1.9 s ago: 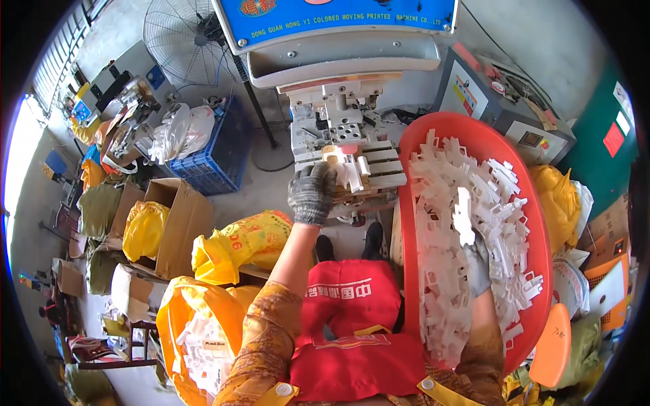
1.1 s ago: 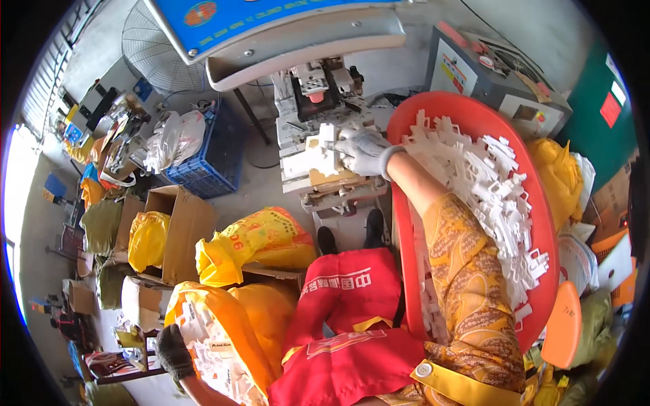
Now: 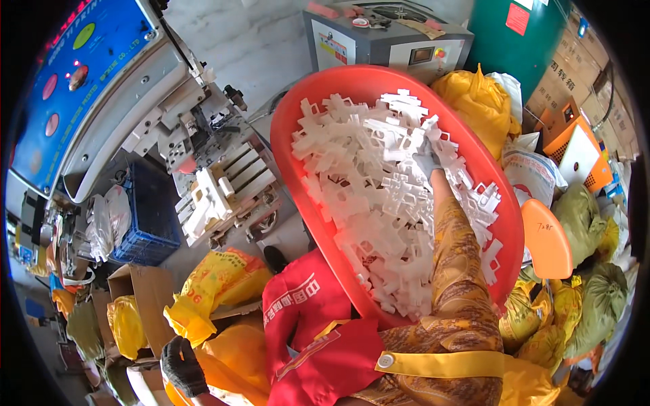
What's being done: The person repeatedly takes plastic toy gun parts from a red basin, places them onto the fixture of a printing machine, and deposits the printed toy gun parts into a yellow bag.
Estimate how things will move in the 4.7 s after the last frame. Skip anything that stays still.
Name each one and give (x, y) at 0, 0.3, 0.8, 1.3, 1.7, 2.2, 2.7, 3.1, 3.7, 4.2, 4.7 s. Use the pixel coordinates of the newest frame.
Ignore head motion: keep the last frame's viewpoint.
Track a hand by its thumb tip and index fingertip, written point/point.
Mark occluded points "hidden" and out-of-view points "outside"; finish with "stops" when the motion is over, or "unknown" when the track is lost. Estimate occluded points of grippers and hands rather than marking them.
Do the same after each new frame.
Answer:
white plastic toy gun part: (206, 201) (206, 201) (206, 201) (206, 201) (202, 197) (164, 369) hidden hidden hidden hidden hidden
white plastic toy gun part: hidden (400, 152) (353, 196) (305, 240) (260, 154) (208, 202) (205, 206) (205, 206) (205, 206) (186, 200) (176, 387)
white plastic toy gun part: hidden hidden hidden hidden hidden hidden hidden hidden (412, 179) (283, 158) (209, 200)
left hand: (184, 344)/(179, 343) (198, 333)/(194, 332) (310, 260)/(319, 253) (275, 248)/(265, 236) (180, 203)/(179, 208) (153, 383)/(155, 383) (156, 350)/(157, 349) (198, 317)/(197, 316) (195, 247)/(192, 242) (177, 207)/(174, 207) (162, 400)/(168, 404)
right hand: (410, 151)/(415, 137) (407, 161)/(405, 152) (388, 204)/(380, 190) (335, 255)/(329, 238) (290, 181)/(281, 157) (228, 198)/(207, 195) (389, 182)/(392, 171) (422, 188)/(429, 173) (427, 200)/(429, 182) (314, 178)/(303, 160) (231, 198)/(213, 191)

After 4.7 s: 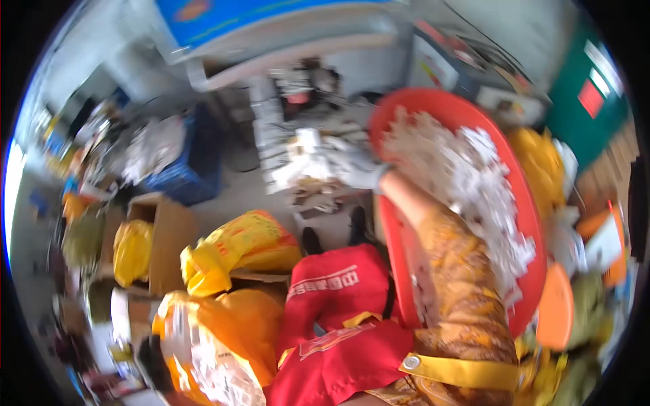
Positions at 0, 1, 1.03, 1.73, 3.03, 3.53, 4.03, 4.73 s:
white plastic toy gun part: (304, 159) (296, 164) (296, 164) (296, 164) (178, 279) hidden hidden hidden
white plastic toy gun part: hidden hidden hidden (484, 249) (302, 160) (301, 166) stops
left hand: (155, 338)/(159, 345) (206, 290)/(203, 288) (209, 288)/(205, 286) (277, 246)/(271, 243) (158, 291)/(164, 290) (175, 295)/(172, 290) (303, 273)/(300, 261) (314, 281)/(311, 271)
right hand: (329, 166)/(314, 153) (491, 202)/(498, 197) (492, 205)/(498, 199) (487, 271)/(487, 258) (329, 161)/(315, 153) (393, 217)/(388, 203) (430, 249)/(422, 234) (478, 284)/(481, 265)

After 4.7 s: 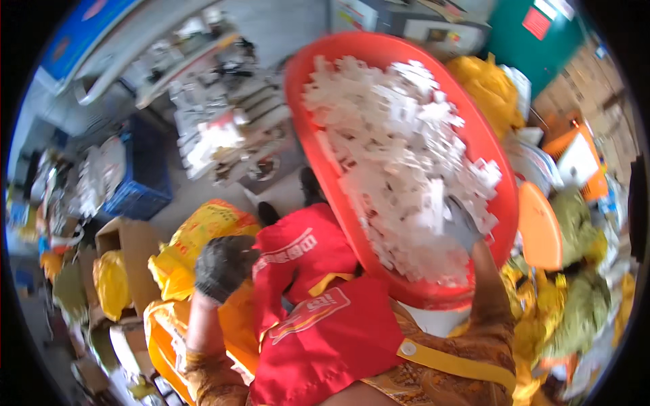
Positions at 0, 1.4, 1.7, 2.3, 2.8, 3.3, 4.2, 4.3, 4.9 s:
white plastic toy gun part: (213, 144) (146, 335) hidden hidden hidden hidden hidden hidden hidden
white plastic toy gun part: (435, 206) (215, 131) (220, 134) (220, 134) (220, 134) (220, 134) (147, 337) (153, 347) hidden
white plastic toy gun part: hidden hidden hidden hidden hidden (398, 172) (212, 131) (213, 129) (221, 131)
left hand: (259, 251)/(254, 241) (138, 350)/(142, 350) (140, 332)/(142, 331) (231, 257)/(225, 247) (239, 252)/(235, 242) (219, 196)/(212, 185) (140, 350)/(141, 347) (145, 360)/(145, 358) (145, 311)/(143, 306)
right hand: (448, 222)/(447, 202) (245, 128)/(228, 121) (277, 172)/(262, 156) (400, 168)/(398, 150) (421, 208)/(417, 197) (418, 188)/(414, 170) (244, 121)/(228, 116) (246, 119)/(232, 115) (330, 170)/(324, 159)

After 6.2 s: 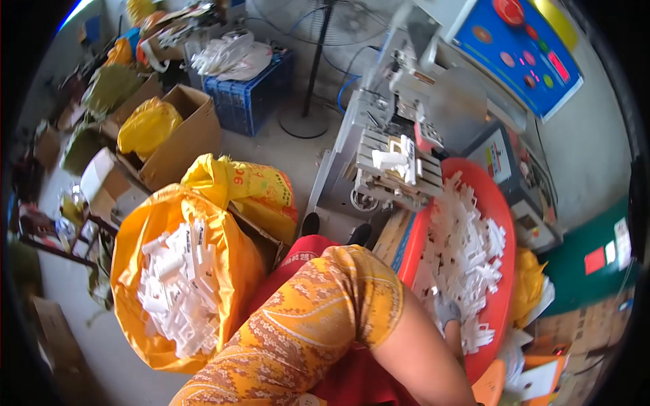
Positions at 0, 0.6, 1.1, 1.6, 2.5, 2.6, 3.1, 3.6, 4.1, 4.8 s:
white plastic toy gun part: (397, 159) (403, 156) (300, 159) hidden hidden hidden hidden hidden hidden hidden
white plastic toy gun part: (437, 289) (457, 262) (398, 157) stops
white plastic toy gun part: hidden hidden hidden hidden (399, 310) (399, 318) (399, 337) (400, 357) hidden hidden
left hand: outside (394, 163)/(388, 152) (276, 149)/(278, 143) (151, 212)/(151, 209) (310, 235)/(314, 224) (318, 234)/(322, 223) (351, 239)/(357, 228) (356, 236)/(361, 227) (329, 200)/(324, 197) (351, 164)/(348, 155)
right hand: (437, 296)/(441, 295) (456, 287)/(458, 276) (415, 172)/(410, 154) (453, 210)/(452, 196) (395, 298)/(394, 289) (394, 299)/(393, 288) (396, 318)/(394, 308) (437, 329)/(442, 320) (426, 320)/(426, 302) (429, 323)/(436, 307)

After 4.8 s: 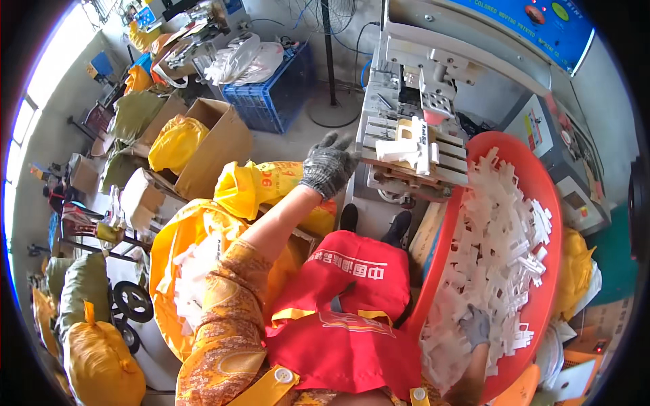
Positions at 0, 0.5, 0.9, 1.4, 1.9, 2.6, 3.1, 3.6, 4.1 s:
white plastic toy gun part: (407, 148) (407, 148) (409, 149) (357, 131) (161, 270) hidden hidden hidden hidden
white plastic toy gun part: hidden (472, 279) (479, 231) (430, 137) (414, 144) (404, 149) stops
large open yellow bag: (203, 276) (203, 276) (203, 276) (203, 276) (203, 276) (199, 293) (218, 286) (213, 272) (213, 272)
left hand: (358, 157)/(356, 147) (372, 152)/(367, 132) (393, 164)/(388, 134) (333, 149)/(332, 118) (164, 292)/(150, 271) (251, 331)/(246, 328) (241, 346)/(240, 346) (272, 273)/(266, 261) (316, 280)/(319, 261)
right hand: (463, 322)/(472, 305) (475, 303)/(482, 289) (483, 262)/(486, 245) (450, 167)/(450, 147) (441, 157)/(432, 147) (209, 254)/(200, 246) (250, 233)/(244, 221) (464, 283)/(464, 275) (462, 250)/(469, 239)

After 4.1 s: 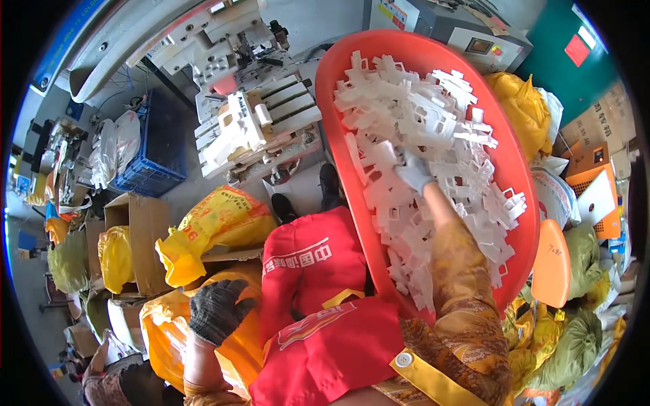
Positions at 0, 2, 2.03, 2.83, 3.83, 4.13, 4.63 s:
white plastic toy gun part: hidden (388, 113) (389, 111) (365, 158) (268, 104) (264, 200) (250, 216)
left hand: (253, 303)/(244, 286) (171, 331)/(159, 324) (171, 325)/(155, 315) (191, 289)/(179, 274) (219, 290)/(216, 282) (221, 289)/(213, 269) (249, 260)/(230, 218)
right hand: (397, 168)/(398, 152) (388, 144)/(377, 129) (386, 144)/(375, 130) (391, 184)/(382, 154) (308, 105)/(288, 95) (316, 191)/(278, 186) (301, 207)/(266, 205)

